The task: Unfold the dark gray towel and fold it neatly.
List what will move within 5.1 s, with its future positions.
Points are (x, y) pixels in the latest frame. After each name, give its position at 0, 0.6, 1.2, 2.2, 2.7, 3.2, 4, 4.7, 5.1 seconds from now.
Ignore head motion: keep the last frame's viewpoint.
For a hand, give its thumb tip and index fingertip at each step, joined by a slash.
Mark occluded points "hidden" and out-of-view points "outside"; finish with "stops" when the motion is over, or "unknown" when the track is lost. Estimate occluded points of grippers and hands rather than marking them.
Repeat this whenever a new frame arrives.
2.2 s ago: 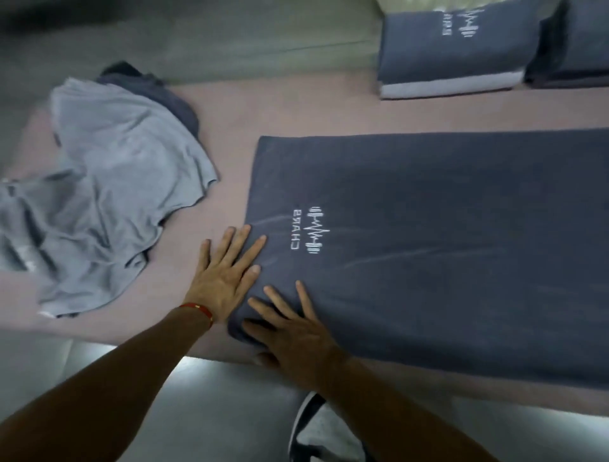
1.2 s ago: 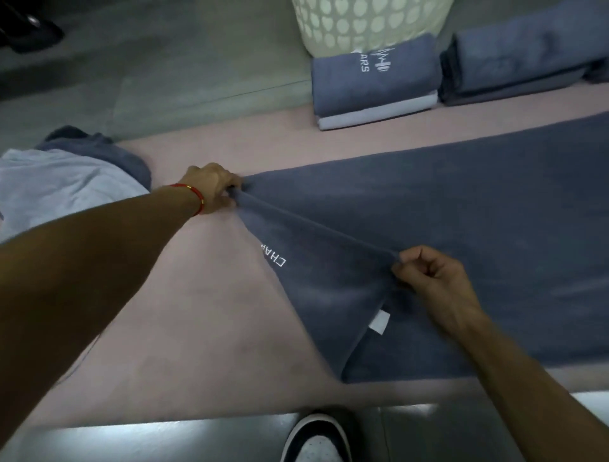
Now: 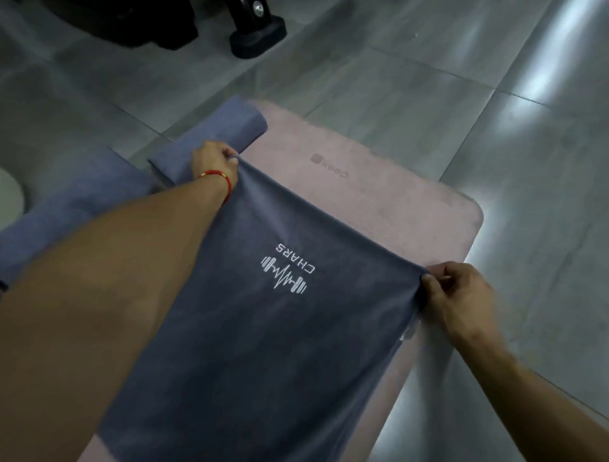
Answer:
dark gray towel with logo: (266, 333) (255, 321) (258, 327) outside hidden hidden outside outside outside
left hand: (232, 157)/(235, 156) (244, 167)/(248, 163) (243, 180)/(252, 179) unknown

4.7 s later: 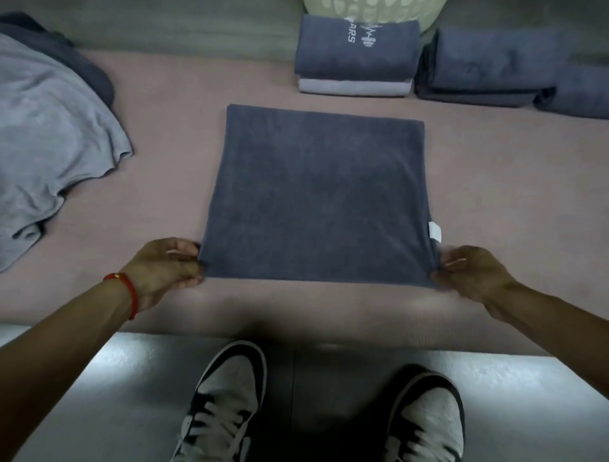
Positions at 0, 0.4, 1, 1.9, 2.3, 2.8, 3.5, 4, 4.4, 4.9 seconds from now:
dark gray towel with logo: (321, 198) (315, 234) (319, 241) (319, 240) (319, 239) (318, 223) (318, 223) (316, 252) stops
left hand: (202, 273)/(196, 256) (184, 331)/(178, 316) (243, 125)/(228, 135) (234, 123)/(233, 126) (235, 113)/(233, 108) (233, 89)/(232, 80) (203, 144)/(208, 139) (189, 296)/(196, 284) (190, 309)/(205, 301) (225, 189)/(216, 191)
right hand: (427, 280)/(440, 269) (431, 336)/(442, 317) (422, 146)/(429, 129) (408, 137)/(410, 140) (408, 123)/(422, 118) (412, 107)/(418, 101) (450, 170)/(449, 156) (453, 309)/(445, 301) (442, 308)/(432, 300) (414, 194)/(421, 200)

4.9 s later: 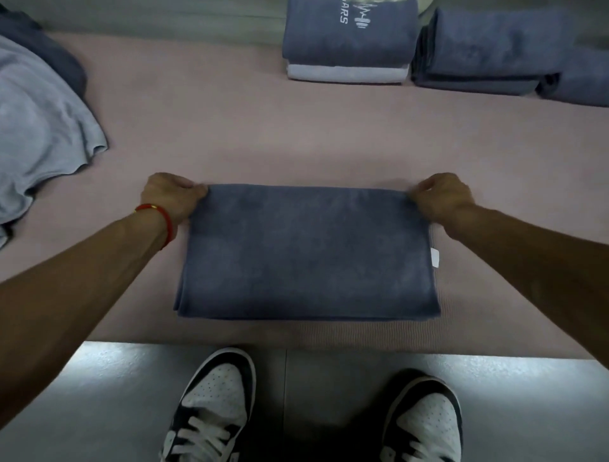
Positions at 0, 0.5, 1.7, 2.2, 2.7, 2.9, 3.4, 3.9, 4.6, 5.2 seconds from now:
dark gray towel with logo: (309, 253) (310, 250) (311, 253) (314, 251) (302, 245) (300, 248) (286, 244) (249, 252) stops
left hand: (208, 186)/(198, 187) (205, 178)/(196, 178) (237, 255)/(226, 220) (264, 232)/(263, 195) (343, 278)/(356, 240) (345, 280)/(359, 242) (351, 231)/(353, 209) (207, 239)/(207, 225) (204, 269)/(184, 231) (205, 274)/(200, 258)
right hand: (410, 189)/(418, 195) (412, 196)/(419, 187) (400, 246)/(416, 217) (398, 213)/(407, 187) (399, 209)/(416, 197) (407, 238)/(410, 234) (363, 216)/(369, 211) (261, 246)/(246, 229) (295, 229)/(285, 204) (282, 203)/(285, 194)

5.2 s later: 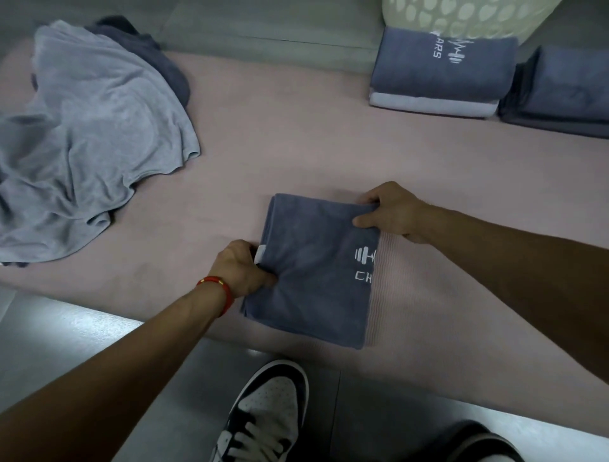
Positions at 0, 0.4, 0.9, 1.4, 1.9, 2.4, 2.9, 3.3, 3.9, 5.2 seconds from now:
dark gray towel with logo: (314, 270) (404, 247) (439, 262) (441, 263) (442, 261) (455, 256) (444, 260) (432, 256) (427, 256) outside
left hand: (272, 282)/(269, 267) (367, 215)/(380, 192) (428, 275)/(429, 233) (428, 275)/(431, 230) (406, 322)/(436, 273) (401, 278)/(399, 265) (390, 231)/(372, 234) (387, 230)/(368, 220) (388, 233)/(376, 214) outside
right hand: (353, 225)/(356, 215) (474, 273)/(482, 266) (449, 271)/(455, 229) (449, 265)/(450, 224) (470, 324)/(455, 274) (502, 300)/(496, 281) (500, 249)/(505, 252) (445, 257)/(449, 222) (477, 244)/(477, 225) outside

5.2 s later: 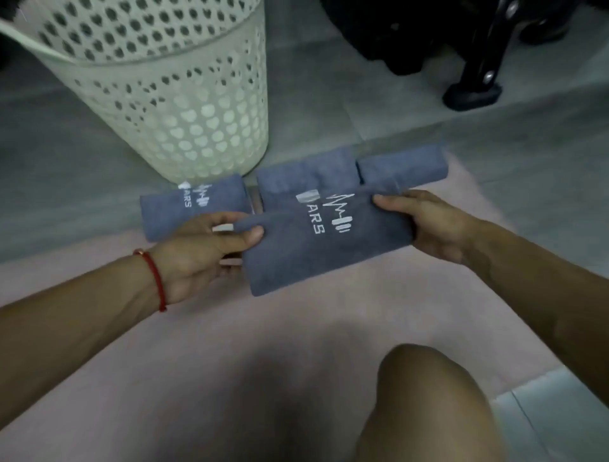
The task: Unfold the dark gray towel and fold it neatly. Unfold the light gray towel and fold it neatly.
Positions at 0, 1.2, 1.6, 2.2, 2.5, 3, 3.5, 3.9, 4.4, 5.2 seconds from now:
dark gray towel with logo: (328, 238) (406, 153) (413, 147) (407, 160) (410, 151) (406, 156) stops
left hand: (267, 231)/(261, 222) (370, 146)/(358, 150) (419, 157)/(409, 124) (418, 190)/(398, 148) (413, 185)/(406, 139) (257, 311)/(232, 266) (185, 354)/(166, 302) (186, 352)/(165, 299) (91, 379)/(83, 342) outside
right hand: (375, 199)/(363, 203) (442, 135)/(444, 143) (404, 154)/(411, 136) (407, 158)/(410, 139) (403, 153)/(409, 130) (246, 310)/(239, 265) (190, 320)/(192, 279) (186, 317)/(195, 277) (105, 347)/(127, 328) outside

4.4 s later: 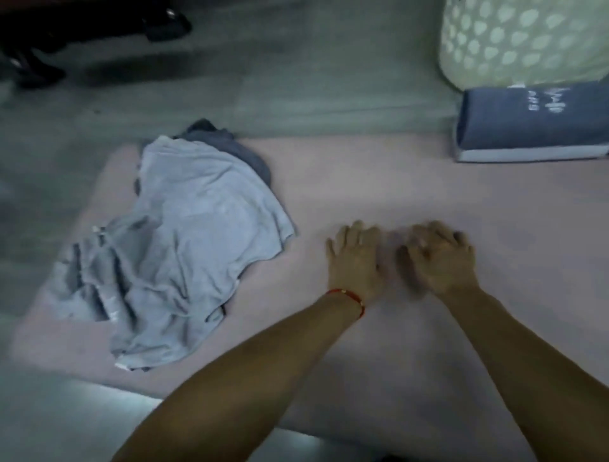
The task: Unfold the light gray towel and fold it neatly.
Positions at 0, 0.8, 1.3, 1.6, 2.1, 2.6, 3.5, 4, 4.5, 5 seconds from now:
light gray towel: (190, 243) (229, 272) (278, 276) (267, 294) (291, 291) (315, 289) (437, 256) (378, 295) (393, 283) (414, 286)
left hand: (379, 268)/(375, 230) (303, 330)/(307, 318) (283, 254)/(294, 246) (327, 324)/(349, 311) (258, 253)/(247, 227) (316, 207)/(325, 203) (593, 61)/(566, 35) (461, 125)/(439, 116) (408, 82)/(409, 86) (402, 60)/(404, 67)
right hand: (409, 242)/(412, 233) (321, 255)/(312, 236) (415, 286)/(402, 276) (308, 244)/(303, 214) (343, 281)/(332, 264) (389, 228)/(368, 210) outside (489, 272)/(490, 274) (553, 254)/(531, 264) outside/(605, 282)

